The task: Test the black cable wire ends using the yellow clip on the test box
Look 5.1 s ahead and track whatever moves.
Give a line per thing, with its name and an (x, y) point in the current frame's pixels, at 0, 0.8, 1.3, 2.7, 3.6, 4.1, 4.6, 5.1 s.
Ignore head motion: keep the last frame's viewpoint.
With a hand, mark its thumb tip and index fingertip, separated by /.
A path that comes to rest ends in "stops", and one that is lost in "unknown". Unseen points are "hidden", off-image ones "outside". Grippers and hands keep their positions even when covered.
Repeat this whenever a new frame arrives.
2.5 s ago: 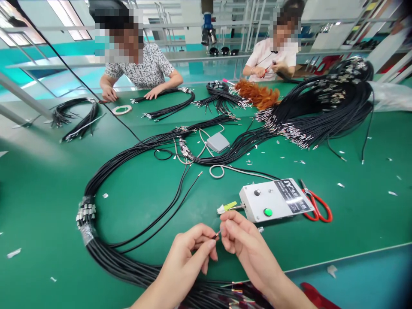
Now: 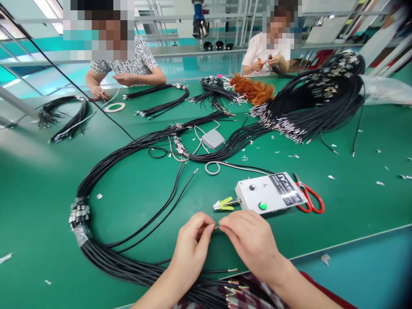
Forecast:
black cable with stripped wire ends: (213, 227) (208, 209) (210, 207) (181, 170) stops
black cable with stripped wire ends: hidden hidden (223, 260) (222, 230) (227, 234) (228, 237) stops
left hand: (214, 222)/(214, 231) (211, 205)/(207, 212) (212, 205)/(211, 212) (215, 238)/(221, 240) (226, 235)/(228, 247) (227, 238)/(228, 249) (225, 241)/(226, 252) (224, 241)/(226, 251)
right hand: (226, 224)/(221, 225) (230, 201)/(223, 202) (229, 204)/(223, 197) (247, 244)/(242, 239) (245, 233)/(239, 235) (239, 241)/(240, 231) (237, 247)/(239, 232) (239, 246)/(239, 234)

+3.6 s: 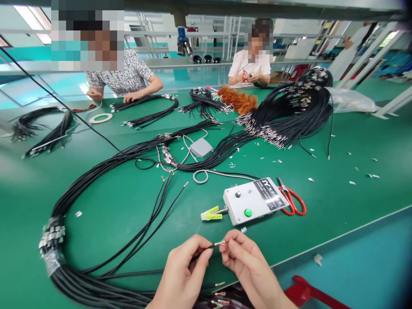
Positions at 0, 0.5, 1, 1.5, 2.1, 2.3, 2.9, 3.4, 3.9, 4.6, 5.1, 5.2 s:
black cable with stripped wire ends: (211, 246) (212, 249) (210, 251) (210, 252) (210, 256) (212, 256) (215, 264) (215, 251) (214, 252) (204, 250) (193, 223) (193, 221)
left hand: (212, 247)/(215, 259) (213, 250)/(214, 262) (211, 253)/(212, 265) (210, 254)/(213, 264) (208, 259)/(213, 267) (207, 260)/(215, 267) (207, 265)/(218, 270) (226, 260)/(230, 254) (213, 250)/(216, 259) (206, 250)/(208, 262) (197, 218)/(196, 224) (198, 216)/(196, 222)
right hand: (229, 243)/(226, 245) (223, 252)/(225, 242) (221, 258)/(225, 243) (223, 257)/(224, 245) (225, 257)/(224, 245) (223, 260)/(222, 248) (226, 274)/(222, 253) (219, 256)/(222, 237) (215, 253)/(225, 243) (210, 257)/(210, 260) (217, 215)/(216, 214) (218, 212)/(218, 217)

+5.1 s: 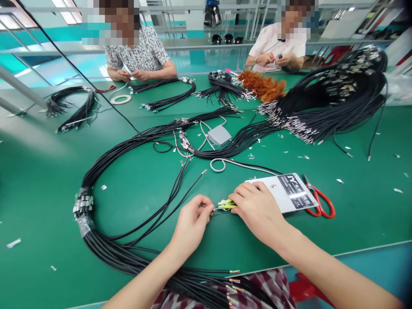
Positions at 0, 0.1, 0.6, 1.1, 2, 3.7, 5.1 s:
black cable with stripped wire ends: (212, 209) (212, 208) (215, 207) (215, 206) (202, 202) (172, 182) hidden
left hand: (215, 205)/(212, 211) (215, 203)/(213, 209) (217, 202)/(216, 207) (217, 202)/(216, 207) (207, 194)/(203, 201) (163, 198)/(168, 193) (190, 264)/(192, 270)
right hand: (233, 205)/(233, 203) (234, 202)/(234, 207) (237, 202)/(235, 207) (259, 203)/(253, 194) (249, 236)/(241, 229) unknown

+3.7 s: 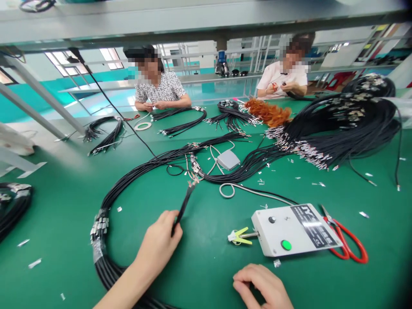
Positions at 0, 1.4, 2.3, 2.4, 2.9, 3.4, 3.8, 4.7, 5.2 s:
black cable with stripped wire ends: hidden (226, 308) (237, 266) (237, 265) (236, 270) (234, 266) (238, 273) (239, 260) (231, 263)
left hand: (174, 222)/(179, 218) (200, 305)/outside (239, 268)/(243, 281) (239, 268)/(243, 282) (237, 273)/(244, 286) (236, 268)/(240, 283) (240, 274)/(244, 289) (246, 260)/(238, 266) (231, 260)/(233, 272)

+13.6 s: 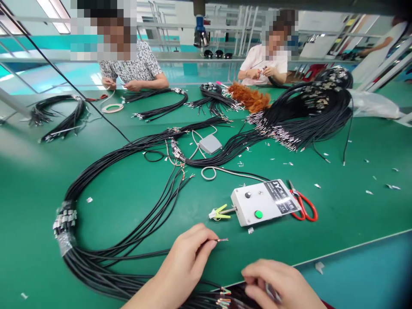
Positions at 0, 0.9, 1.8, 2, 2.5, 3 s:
black cable with stripped wire ends: (215, 240) (202, 239) (202, 237) (204, 238) stops
left hand: (214, 238)/(221, 248) (206, 239)/(202, 248) (208, 238)/(202, 239) (213, 238)/(217, 224) (206, 235)/(208, 249) (206, 234)/(206, 247)
right hand: (244, 288)/(239, 283) (214, 229)/(207, 237) (204, 233)/(203, 237) (208, 234)/(208, 238) (215, 237)/(212, 247) (216, 230)/(214, 239)

